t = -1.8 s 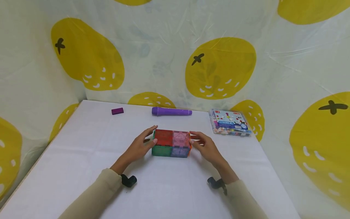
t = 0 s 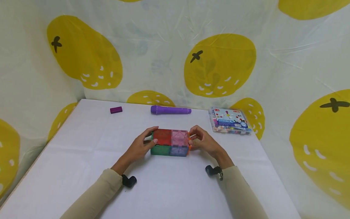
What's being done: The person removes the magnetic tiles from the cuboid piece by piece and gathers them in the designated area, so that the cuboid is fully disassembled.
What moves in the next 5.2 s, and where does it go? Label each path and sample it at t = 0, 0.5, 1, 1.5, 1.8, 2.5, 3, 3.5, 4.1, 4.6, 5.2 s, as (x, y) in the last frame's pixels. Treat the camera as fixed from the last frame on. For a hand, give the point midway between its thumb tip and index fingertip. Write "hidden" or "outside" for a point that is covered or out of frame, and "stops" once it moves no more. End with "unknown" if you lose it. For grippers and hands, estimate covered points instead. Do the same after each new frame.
orange square magnetic tile: (190, 144) (189, 144) (190, 144) (190, 144) (193, 145) (200, 138) stops
pink square magnetic tile: (180, 137) (180, 137) (180, 137) (180, 137) (180, 137) (180, 137) (180, 137) (180, 137) (180, 138) (180, 137) (188, 132)
right hand: (193, 139) (192, 139) (192, 139) (195, 138) (201, 141) (211, 135) (209, 133) (209, 134) (188, 136) (188, 136) (198, 130)

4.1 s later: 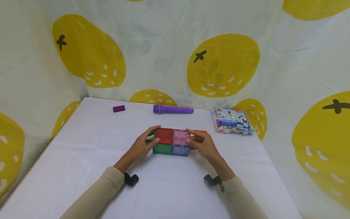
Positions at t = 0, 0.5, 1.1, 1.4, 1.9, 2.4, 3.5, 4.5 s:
pink square magnetic tile: (182, 137) (182, 136) (191, 131) (203, 131) (220, 135) (224, 138) stops
right hand: (190, 136) (190, 135) (201, 130) (212, 130) (229, 132) (234, 136) (221, 136) (184, 151)

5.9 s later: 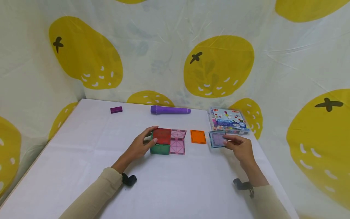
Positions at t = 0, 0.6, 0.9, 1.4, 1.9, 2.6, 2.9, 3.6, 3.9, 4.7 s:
blue square magnetic tile: (218, 139) (238, 141) stops
pink square magnetic tile: (178, 134) (178, 134) (178, 134) (178, 134) (178, 134) (178, 134) (177, 134) (181, 132) (189, 133) (202, 152)
right hand: (228, 139) (249, 139) (251, 140) (251, 138) (225, 129) (186, 135) (180, 136) (188, 133) (196, 134) (211, 152)

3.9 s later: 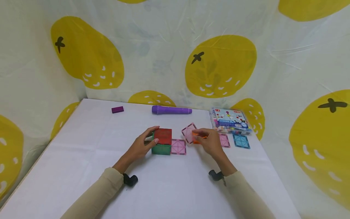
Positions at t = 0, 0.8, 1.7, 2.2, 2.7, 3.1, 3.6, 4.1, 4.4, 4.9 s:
pink square magnetic tile: (190, 133) (204, 153) (203, 156) stops
pink square magnetic tile: (178, 147) (178, 147) (178, 147) (178, 147) (178, 147) (179, 147) (184, 146) (202, 149) (213, 151) (224, 155)
right hand: (197, 134) (213, 153) (206, 152) (186, 150) (182, 150) (183, 151) (190, 150) (208, 152) (219, 154) (229, 157)

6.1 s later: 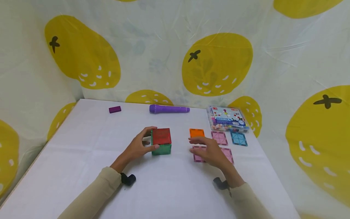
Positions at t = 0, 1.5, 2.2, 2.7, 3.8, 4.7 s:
red square magnetic tile: (161, 136) (177, 132) (208, 138) (231, 144) (244, 156) (244, 157)
right hand: (193, 146) (186, 134) (217, 140) (241, 145) (257, 157) (207, 147)

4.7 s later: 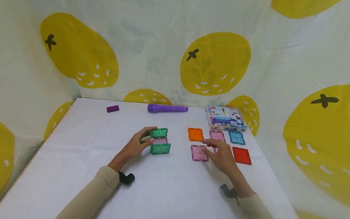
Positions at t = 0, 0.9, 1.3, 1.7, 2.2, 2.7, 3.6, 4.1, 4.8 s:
green square magnetic tile: (160, 149) (159, 149) (164, 148) (174, 149) (188, 155) (199, 166) (204, 174) (203, 177) (203, 178)
right hand: (205, 146) (164, 150) (171, 149) (182, 150) (196, 157) (207, 166) (212, 177) (212, 176) (182, 152)

